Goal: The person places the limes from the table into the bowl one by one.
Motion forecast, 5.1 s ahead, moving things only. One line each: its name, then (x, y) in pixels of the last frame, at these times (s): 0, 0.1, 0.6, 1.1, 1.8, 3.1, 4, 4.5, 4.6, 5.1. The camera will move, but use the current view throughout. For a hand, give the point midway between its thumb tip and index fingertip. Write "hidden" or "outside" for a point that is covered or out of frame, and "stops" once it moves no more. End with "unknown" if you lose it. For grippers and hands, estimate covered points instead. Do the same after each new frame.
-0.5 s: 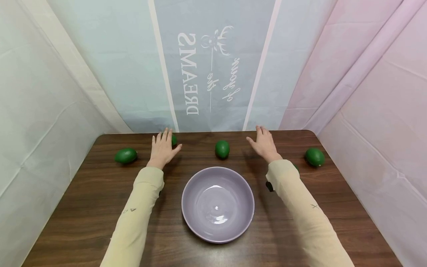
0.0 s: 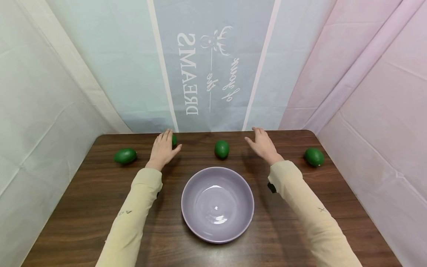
right hand: (253, 133) (252, 133) (250, 136) (246, 140) (241, 151) (239, 167) (239, 174) stops

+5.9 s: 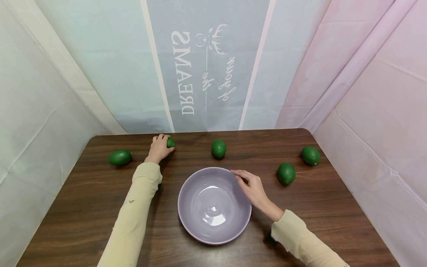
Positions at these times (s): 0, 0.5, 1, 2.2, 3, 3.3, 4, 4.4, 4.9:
green lime: (167, 143) (167, 144) (168, 147) (167, 150) (166, 151) (166, 151) (167, 153) stops
left hand: (173, 142) (173, 143) (173, 146) (172, 151) (171, 152) unknown

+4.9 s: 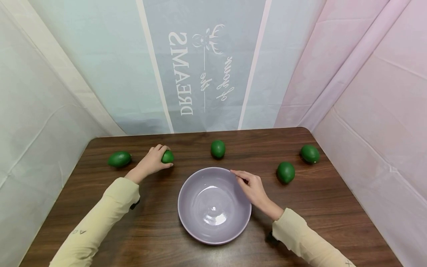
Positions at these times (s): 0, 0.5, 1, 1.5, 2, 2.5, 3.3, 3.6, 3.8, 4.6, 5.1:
green lime: (167, 156) (168, 158) (171, 159) (173, 161) (175, 163) (178, 164) (182, 166) (183, 166) (184, 167) (188, 170) (191, 172)
left hand: (172, 158) (174, 160) (177, 161) (181, 162) (183, 164) (186, 166) (190, 168) (191, 168) (192, 169) (197, 172) (200, 175)

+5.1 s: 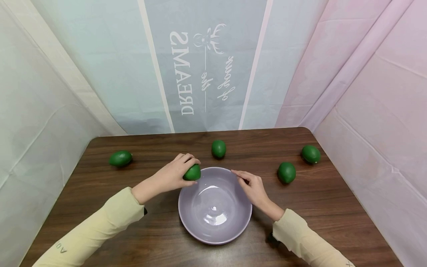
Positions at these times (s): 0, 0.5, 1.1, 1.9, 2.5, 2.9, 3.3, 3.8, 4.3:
green lime: (191, 172) (193, 174) (196, 178) (201, 185) (203, 193) (204, 197) (205, 201) (205, 205) (205, 207)
left hand: (201, 175) (202, 177) (206, 180) (210, 189) (212, 197) (213, 201) (213, 206) (213, 211) (212, 214)

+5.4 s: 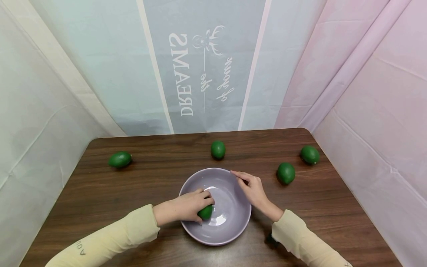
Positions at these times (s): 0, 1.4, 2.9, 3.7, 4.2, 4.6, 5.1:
left hand: (210, 217) (208, 198) (195, 178) (188, 173) (184, 170) (179, 167) (173, 164)

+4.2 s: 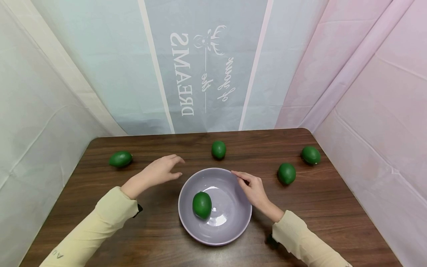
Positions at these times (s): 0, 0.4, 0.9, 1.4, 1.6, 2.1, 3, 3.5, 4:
left hand: (184, 170) (180, 167) (173, 164) (169, 162) (167, 161) (159, 158) (149, 153) (142, 152) (137, 152)

